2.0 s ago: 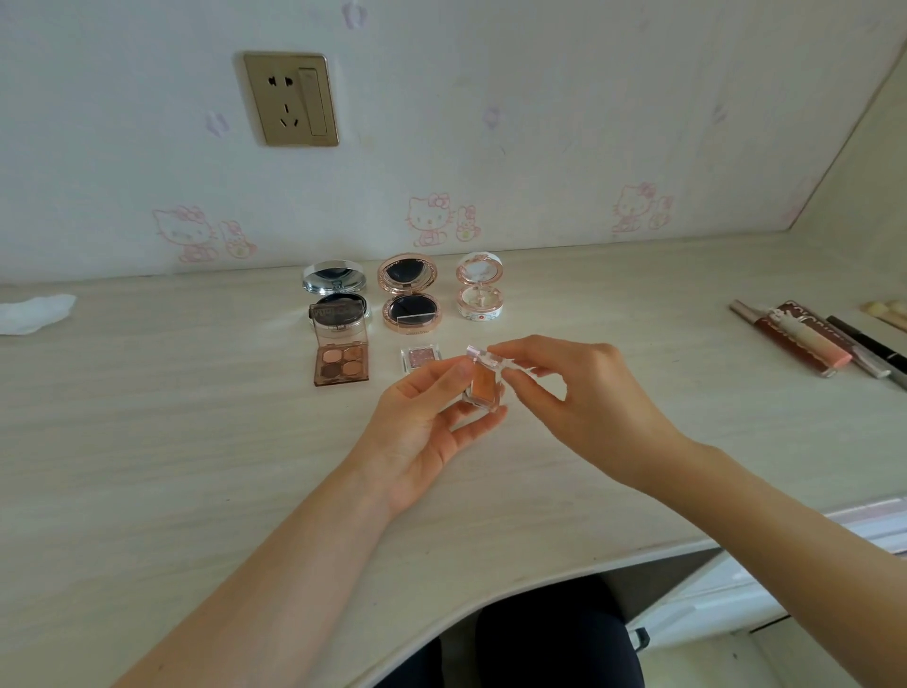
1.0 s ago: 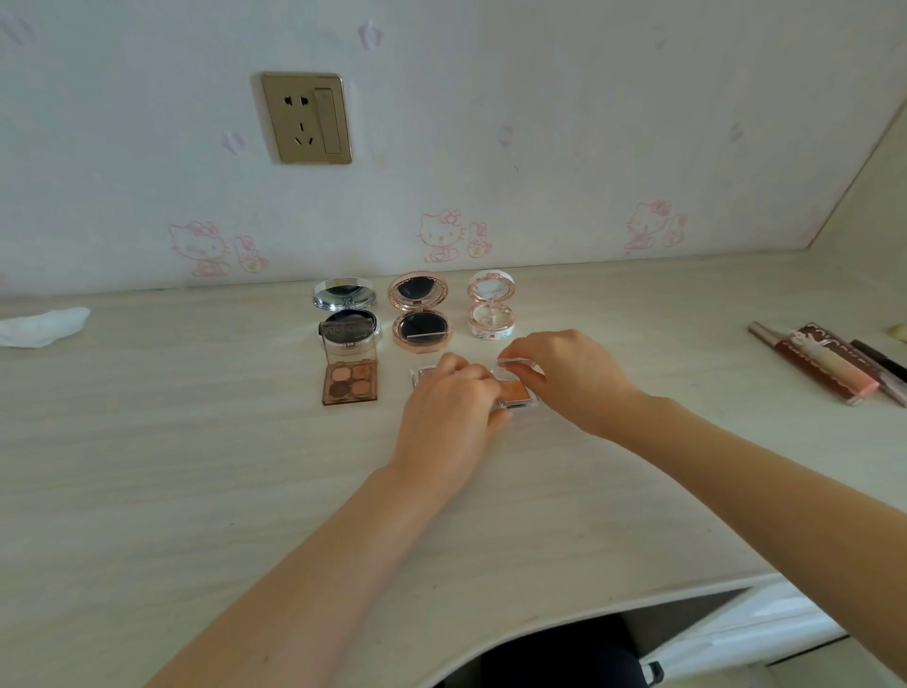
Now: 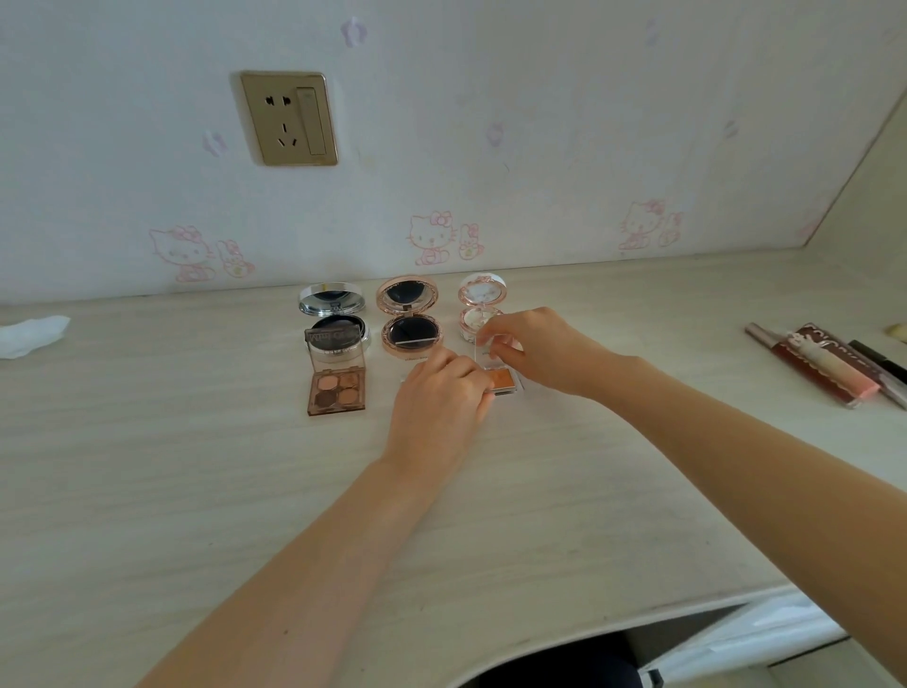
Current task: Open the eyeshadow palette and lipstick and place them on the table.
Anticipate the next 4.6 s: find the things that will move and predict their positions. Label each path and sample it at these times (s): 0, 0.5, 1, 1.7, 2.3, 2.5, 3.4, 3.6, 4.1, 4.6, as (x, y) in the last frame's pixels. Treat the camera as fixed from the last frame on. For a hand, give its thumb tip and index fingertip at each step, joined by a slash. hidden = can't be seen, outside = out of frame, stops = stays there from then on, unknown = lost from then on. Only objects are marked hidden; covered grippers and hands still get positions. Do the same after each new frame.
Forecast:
brown and rose-gold lipstick: (811, 332) (811, 332) (811, 332) (811, 332) (811, 332) (825, 340) (831, 282) (773, 287) (578, 370) (461, 442)
brown lipstick cap: (846, 353) (846, 353) (846, 353) (846, 353) (846, 353) (846, 353) (843, 327) (785, 335) (631, 371) (508, 426)
left hand: (484, 395)/(484, 393) (486, 399)/(486, 389) (576, 409)/(580, 387) (755, 371)/(751, 354) (814, 324)/(785, 312) (816, 331)/(789, 345) (843, 291)/(819, 264) (780, 304)/(763, 277) (578, 377)/(568, 362) (497, 445)/(493, 429)
right hand: (497, 342)/(478, 338) (530, 338)/(516, 311) (650, 401)/(633, 368) (867, 388)/(853, 373) (881, 377)/(863, 366) (872, 381)/(861, 359) (830, 349)/(830, 329) (771, 359)/(771, 345) (648, 376)/(639, 360) (531, 391)/(516, 390)

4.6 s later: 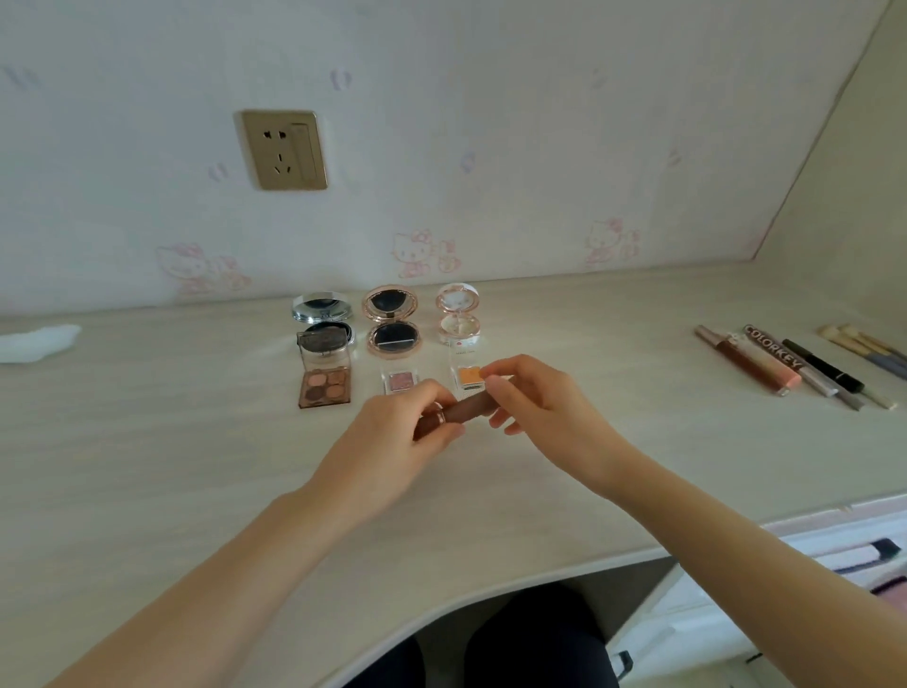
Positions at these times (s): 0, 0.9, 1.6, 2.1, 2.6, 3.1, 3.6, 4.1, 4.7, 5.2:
brown and rose-gold lipstick: (431, 421) (413, 437) (393, 433) (388, 412) (424, 404) (514, 310) (515, 314) (510, 309) (508, 302) (507, 301)
brown lipstick cap: (471, 407) (437, 430) (453, 423) (482, 402) (518, 399) (560, 332) (541, 320) (534, 317) (527, 307) (527, 305)
left hand: (463, 425)/(459, 412) (439, 443)/(415, 438) (431, 441)/(400, 420) (402, 414)/(388, 416) (428, 389)/(441, 406) (523, 305)/(515, 303) (516, 315)/(513, 313) (516, 312)/(513, 308) (509, 303)/(507, 299) (504, 301)/(501, 286)
right hand: (491, 378)/(479, 379) (441, 433)/(429, 417) (457, 435)/(463, 411) (484, 413)/(484, 392) (515, 400)/(506, 369) (559, 341)/(556, 322) (538, 327)/(542, 314) (532, 325)/(534, 311) (526, 317)/(528, 308) (532, 318)/(543, 295)

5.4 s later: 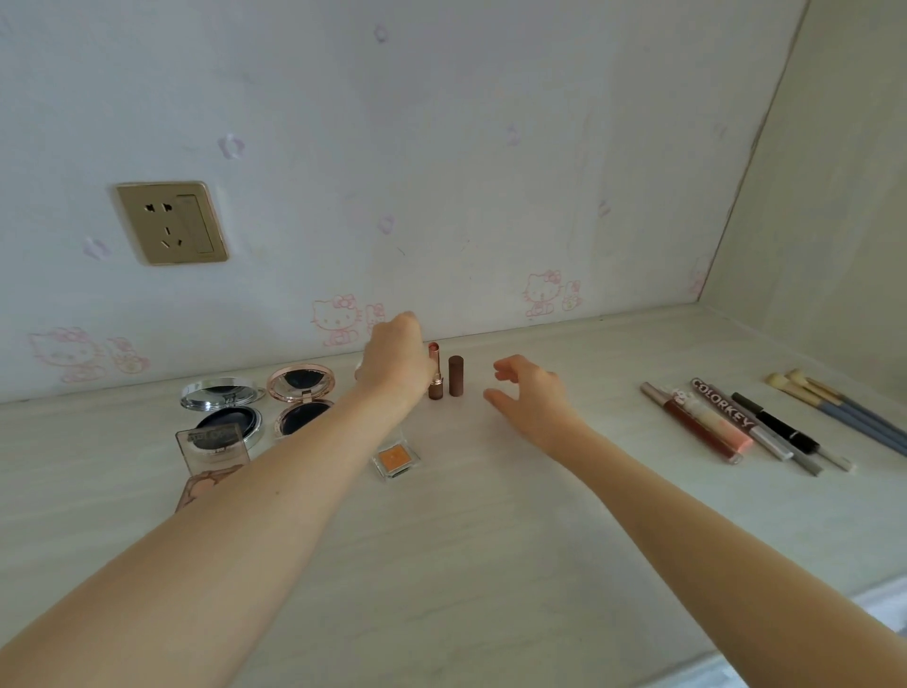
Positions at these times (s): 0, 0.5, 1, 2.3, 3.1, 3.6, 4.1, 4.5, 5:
slim black lipstick: (805, 444) (805, 444) hidden (779, 410) (550, 436) (358, 531) (341, 534) (339, 553) (318, 522)
black lipstick cap: (778, 427) (778, 427) hidden (770, 377) (567, 422) (398, 518) (373, 530) (371, 542) (414, 491)
left hand: (419, 359)/(417, 337) (501, 394)/(503, 377) (677, 433)/(682, 405) (777, 376)/(775, 366) (563, 448)/(567, 436) (401, 533)/(400, 518) (353, 540)/(351, 522) (358, 552)/(340, 546) (325, 518)/(334, 530)
right hand: (488, 388)/(498, 363) (594, 424)/(592, 392) (779, 444)/(769, 414) (775, 416)/(803, 370) (585, 435)/(565, 403) (406, 515)/(411, 505) (375, 539)/(363, 512) (376, 544)/(356, 522) (422, 502)/(412, 488)

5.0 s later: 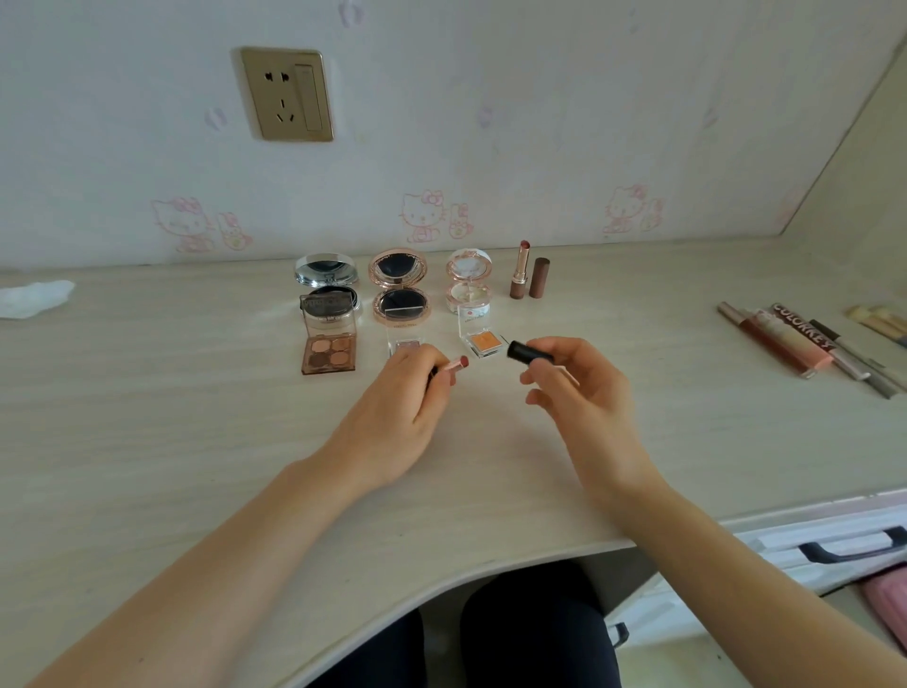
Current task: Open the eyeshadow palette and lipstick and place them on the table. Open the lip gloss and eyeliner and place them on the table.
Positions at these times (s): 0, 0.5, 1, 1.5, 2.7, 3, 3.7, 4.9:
slim black lipstick: (446, 369) (541, 298) (528, 289) (538, 302) (525, 287) (524, 287) (528, 294) (529, 294)
black lipstick cap: (529, 353) (597, 308) (574, 296) (560, 302) (549, 293) stops
left hand: (449, 368)/(450, 382) (546, 293)/(550, 300) (541, 290)/(537, 293) (549, 310)/(550, 310) (519, 293)/(516, 281) (523, 291)/(516, 284) (538, 307)/(522, 287) (742, 318)/(741, 310)
right hand: (533, 365)/(526, 351) (595, 319)/(592, 304) (574, 300)/(576, 290) (569, 307)/(562, 296) (545, 302)/(551, 295) (541, 299)/(550, 290) (549, 305)/(563, 285) (839, 347)/(835, 333)

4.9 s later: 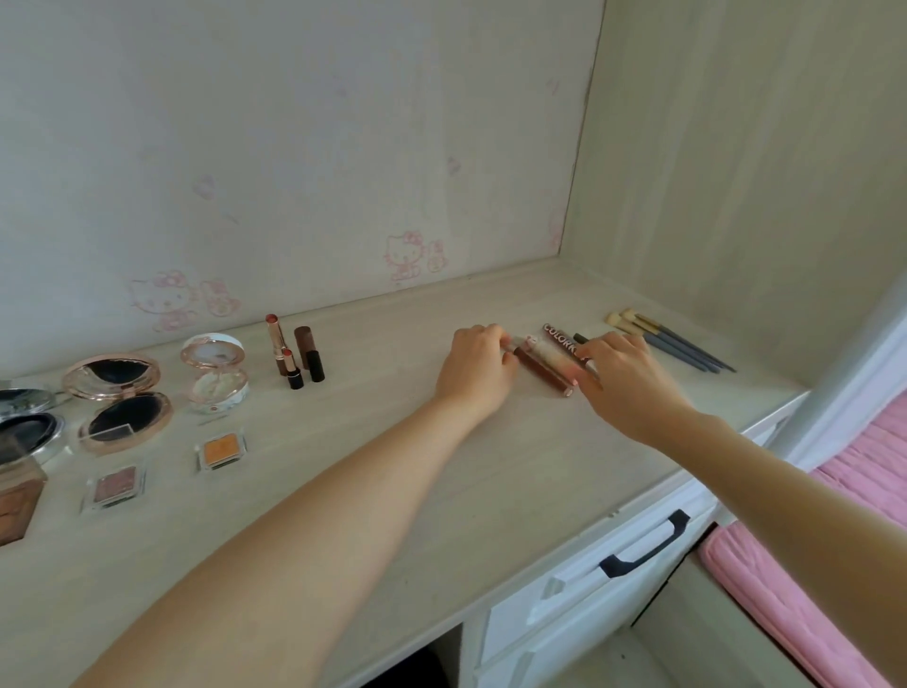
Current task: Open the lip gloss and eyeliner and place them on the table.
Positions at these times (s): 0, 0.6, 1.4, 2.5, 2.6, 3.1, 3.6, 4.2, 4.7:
pink lip gloss with bunny cap: (554, 359) (561, 360) (467, 330) (82, 497) (76, 502) (86, 507) (113, 540) (118, 547) (122, 537)
left hand: (504, 351)/(506, 340) (526, 323)/(514, 340) (459, 303)/(424, 286) (107, 519)/(91, 497) (94, 532)/(81, 505) (83, 539)/(71, 501) (122, 569)/(91, 532) (116, 571)/(110, 532) (102, 560)/(108, 526)
right hand: (579, 364)/(579, 348) (575, 366)/(583, 362) (477, 369)/(493, 354) (72, 581)/(133, 554) (64, 593)/(120, 560) (90, 528)/(112, 518) (102, 534)/(121, 526) (100, 535)/(115, 536) (120, 538)/(152, 498)

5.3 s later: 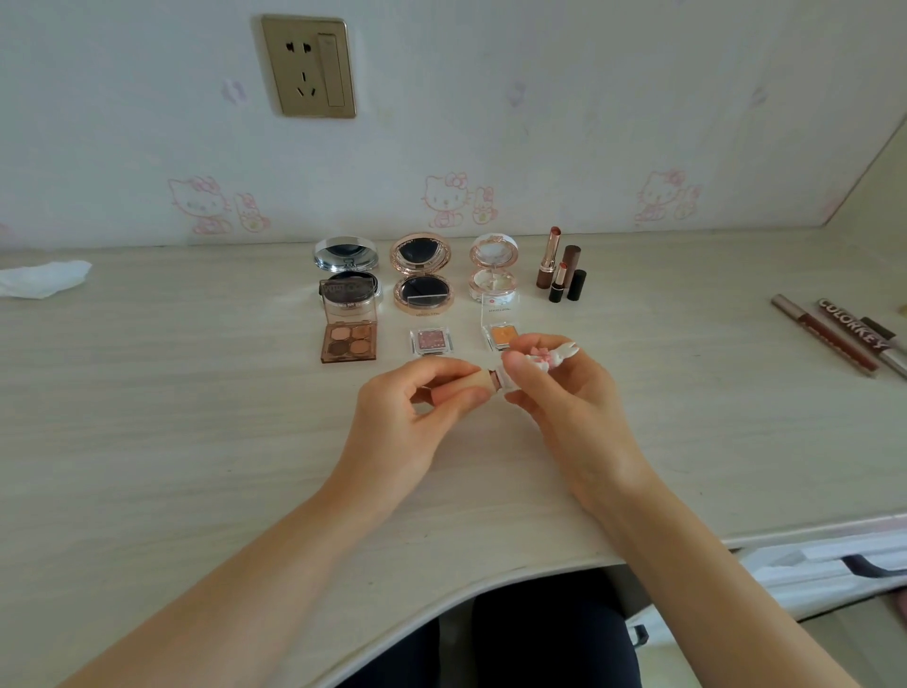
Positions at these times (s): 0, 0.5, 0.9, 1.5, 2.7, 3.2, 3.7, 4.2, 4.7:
pink lip gloss with bunny cap: (492, 379) (492, 378) (488, 372) (497, 372) (598, 346) (588, 339) (560, 342) (561, 341) (576, 350)
left hand: (484, 390)/(478, 369) (483, 387)/(478, 369) (479, 381)/(475, 363) (484, 383)/(483, 370) (602, 406)/(601, 363) (599, 394)/(612, 384) (582, 382)/(589, 378) (584, 386)/(597, 369) (586, 378)/(592, 346)
right hand: (499, 364)/(508, 347) (506, 363)/(512, 347) (509, 361)/(500, 354) (527, 353)/(532, 323) (606, 319)/(596, 305) (575, 320)/(574, 312) (545, 324)/(553, 326) (540, 322)/(551, 326) (596, 315)/(587, 312)

